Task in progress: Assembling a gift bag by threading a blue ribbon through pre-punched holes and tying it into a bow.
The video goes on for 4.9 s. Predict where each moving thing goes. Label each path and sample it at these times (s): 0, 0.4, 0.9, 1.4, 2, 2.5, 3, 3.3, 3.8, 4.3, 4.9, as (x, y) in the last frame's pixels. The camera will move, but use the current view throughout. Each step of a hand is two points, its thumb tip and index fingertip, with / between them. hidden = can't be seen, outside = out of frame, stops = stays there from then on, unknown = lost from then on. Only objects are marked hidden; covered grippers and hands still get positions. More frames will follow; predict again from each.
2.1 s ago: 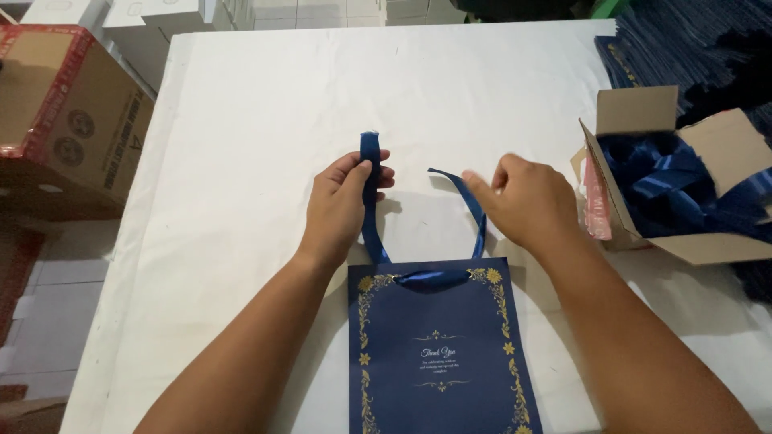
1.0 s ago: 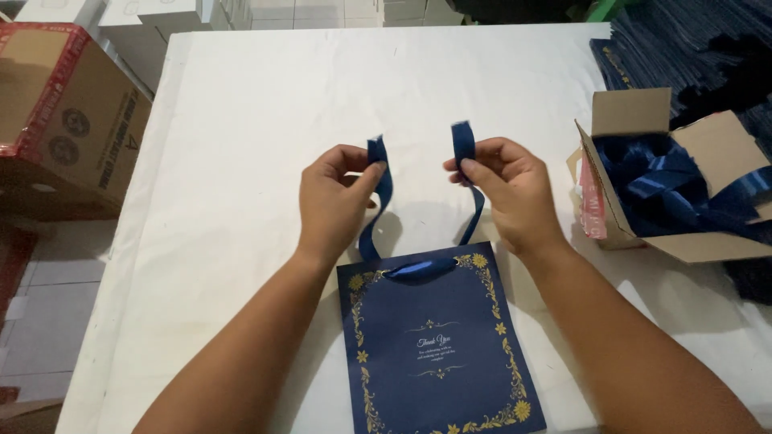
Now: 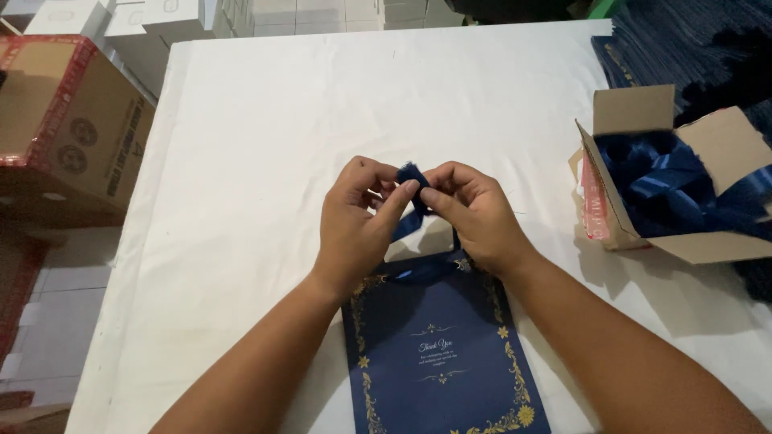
navy gift bag with gold floral print: (439, 347) (439, 347) (439, 347) (439, 347) (439, 347) (434, 331) (449, 300) (440, 312) stops
blue satin ribbon: (410, 222) (412, 227) (422, 230) (422, 235) (412, 225) (398, 202) (413, 202) (403, 225) (399, 225) (395, 224) (405, 216)
left hand: (411, 180)/(406, 181) (410, 184)/(404, 189) (418, 201)/(422, 190) (422, 213)/(424, 195) (389, 169)/(394, 178) (354, 152)/(356, 163) (398, 176)/(394, 187) (401, 221)/(395, 223) (392, 231)/(386, 195) (384, 224)/(397, 181) (410, 220)/(411, 146)
right hand: (422, 190)/(416, 190) (417, 199)/(417, 195) (422, 206)/(421, 206) (418, 211)/(416, 213) (411, 220)/(408, 213) (417, 228)/(408, 208) (416, 197)/(414, 194) (399, 222)/(392, 210) (400, 221)/(402, 229) (406, 224)/(411, 226) (420, 217)/(418, 229)

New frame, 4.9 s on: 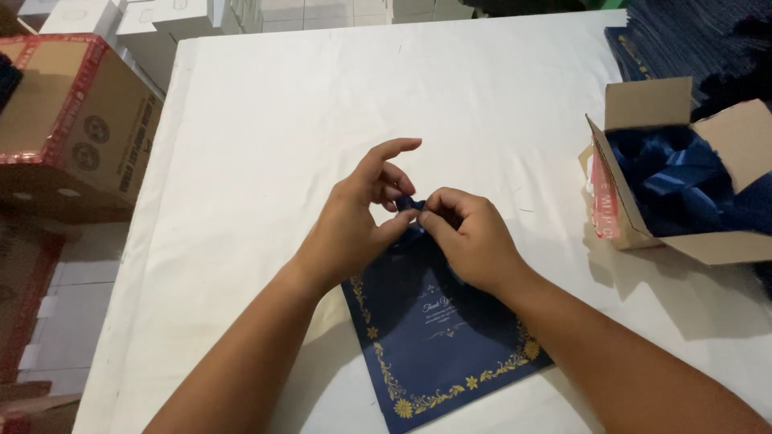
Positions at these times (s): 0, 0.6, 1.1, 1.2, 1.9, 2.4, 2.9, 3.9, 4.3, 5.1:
navy gift bag with gold floral print: (439, 313) (441, 311) (445, 311) (448, 311) (451, 313) (448, 313) (452, 319) (463, 323) stops
blue satin ribbon: (409, 215) (415, 204) (435, 209) (435, 204) (436, 210) (422, 198) (428, 198) (427, 203) (423, 193) (426, 190)
left hand: (414, 218)/(415, 143) (405, 210)/(414, 146) (417, 206)/(426, 150) (421, 204)/(414, 134) (425, 198)/(425, 198) (417, 191)/(420, 197) (417, 194)/(422, 200) (416, 194)/(419, 203) (412, 188)/(416, 197) (408, 178)/(419, 187)
right hand: (424, 216)/(422, 227) (430, 215)/(425, 223) (418, 206)/(412, 197) (425, 199)/(421, 194) (438, 199)/(437, 196) (429, 200)/(422, 196) (430, 211)/(432, 191) (434, 212)/(431, 202) (433, 198)/(429, 193) (436, 191)/(428, 194)

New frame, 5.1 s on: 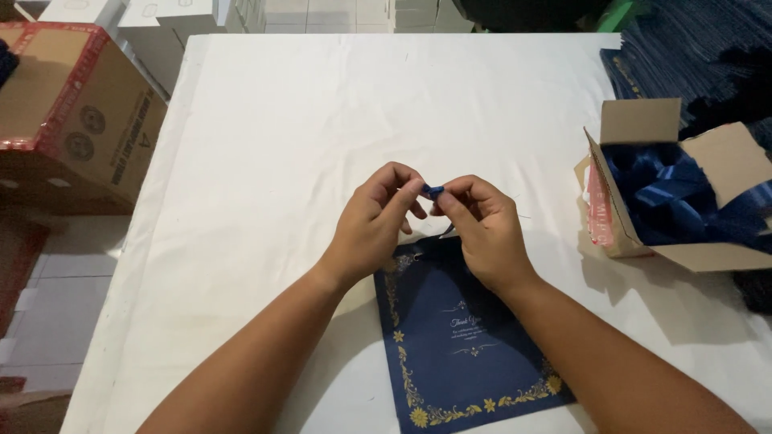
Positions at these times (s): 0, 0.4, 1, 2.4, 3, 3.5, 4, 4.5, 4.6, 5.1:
navy gift bag with gold floral print: (466, 325) (465, 328) (466, 330) (449, 325) (446, 325) stops
blue satin ribbon: (433, 192) (439, 192) (437, 198) (448, 200) (453, 225) (449, 209) (453, 209) (453, 207) (453, 207) (447, 222)
left hand: (417, 179)/(426, 188) (432, 192)/(430, 182) (429, 187)/(428, 190) (431, 193)/(432, 227) (441, 212)/(438, 243) (440, 208)/(436, 235) (444, 204)/(442, 228) (442, 204)/(445, 230) (441, 204)/(447, 231) (438, 209)/(445, 232)
right hand: (443, 193)/(434, 196) (446, 195)/(438, 203) (442, 203)/(438, 216) (445, 216)/(441, 191) (464, 228)/(460, 222) (457, 210)/(456, 203) (462, 200)/(457, 209) (469, 193)/(466, 206) (467, 196)/(462, 199) (448, 225)/(448, 220)

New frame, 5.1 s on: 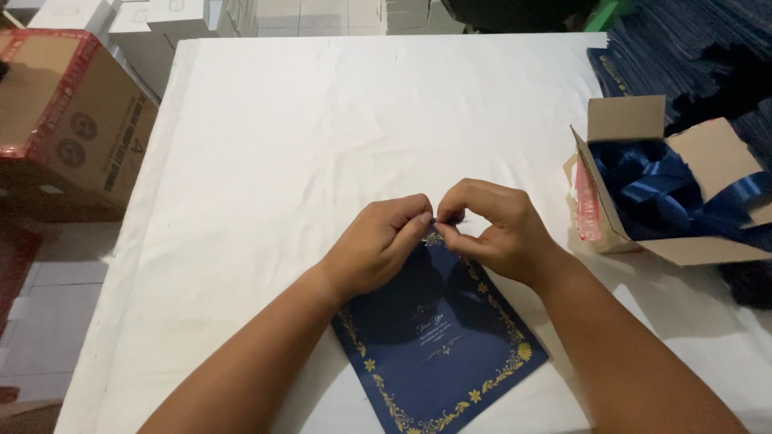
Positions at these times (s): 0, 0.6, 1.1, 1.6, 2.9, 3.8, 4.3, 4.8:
navy gift bag with gold floral print: (432, 323) (432, 325) (477, 319) (546, 382) (463, 279) (435, 293) stops
blue satin ribbon: (434, 222) (439, 223) (541, 165) (558, 422) hidden hidden hidden hidden
blue satin ribbon: hidden hidden hidden hidden hidden (764, 195) (656, 224) (546, 253)
left hand: (425, 209)/(433, 231) (425, 215)/(442, 226) (422, 287)/(418, 257) outside (392, 191)/(405, 169) (462, 302)/(472, 236) (461, 309)/(459, 217) (438, 258)/(420, 263)
right hand: (435, 225)/(434, 220) (449, 222)/(447, 221) (615, 118)/(627, 115) (597, 422)/(586, 417) (558, 413)/(514, 365) (771, 150)/outside unknown

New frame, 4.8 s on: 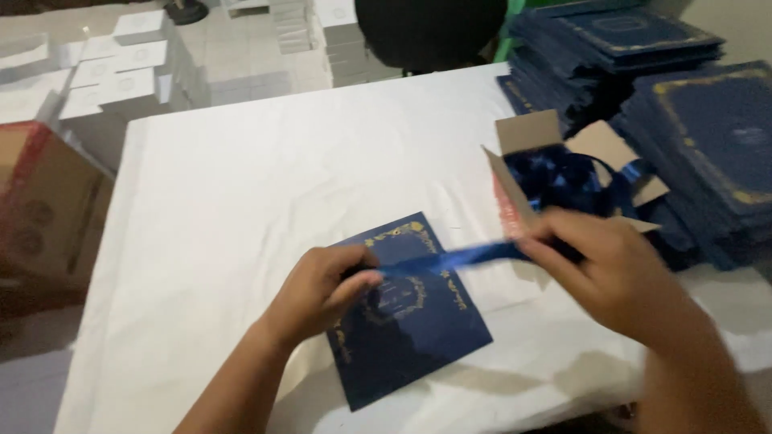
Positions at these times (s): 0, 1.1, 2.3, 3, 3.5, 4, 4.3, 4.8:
blue satin ribbon: (470, 256) (523, 280) (507, 261) (499, 264) (503, 265) (502, 254) stops
left hand: (383, 276)/(371, 284) (390, 261)/(384, 259) (376, 249)/(381, 239) (381, 255)/(383, 248) (382, 255)/(384, 248) (380, 250)/(385, 244) (383, 255)/(386, 248) (386, 262)/(388, 258)
right hand: (527, 250)/(525, 251) (379, 263)/(363, 230) (388, 249)/(390, 248) (395, 250)/(396, 253) (397, 258)/(394, 260) (395, 248)/(390, 251) stops

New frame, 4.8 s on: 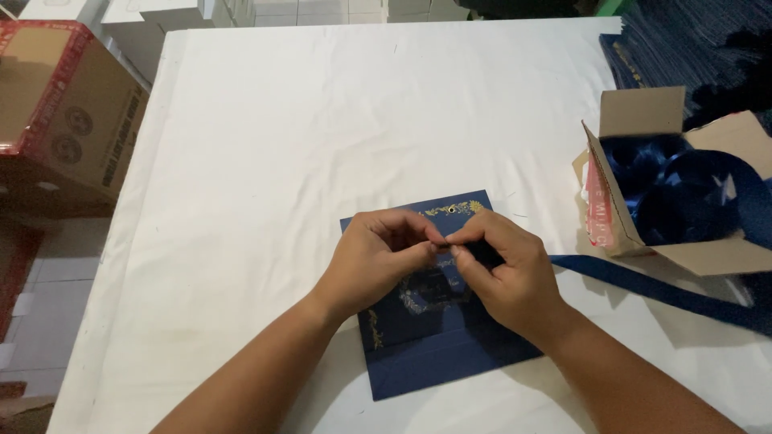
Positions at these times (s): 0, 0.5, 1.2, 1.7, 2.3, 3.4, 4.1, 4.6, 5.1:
navy gift bag with gold floral print: (437, 295) (437, 295) (437, 295) (440, 310) (442, 346) (449, 354) (445, 354) (442, 353) (447, 348)
blue satin ribbon: (591, 266) (591, 267) (596, 267) (600, 263) (593, 266) (590, 264) (593, 264) (555, 271) (478, 273)
left hand: (440, 248)/(445, 244) (434, 248)/(441, 241) (441, 245)/(444, 241) (426, 241)/(415, 217) (401, 236)/(407, 248) (432, 264)/(429, 243) (432, 260)/(434, 231) (363, 204)/(362, 180) (418, 238)/(428, 213)
right hand: (456, 240)/(450, 241) (451, 241)/(444, 247) (450, 238)/(447, 242) (468, 221)/(469, 226) (448, 238)/(447, 241) (444, 254)/(448, 256) (442, 258)/(449, 259) (425, 305)/(443, 255) (505, 287)/(501, 265)

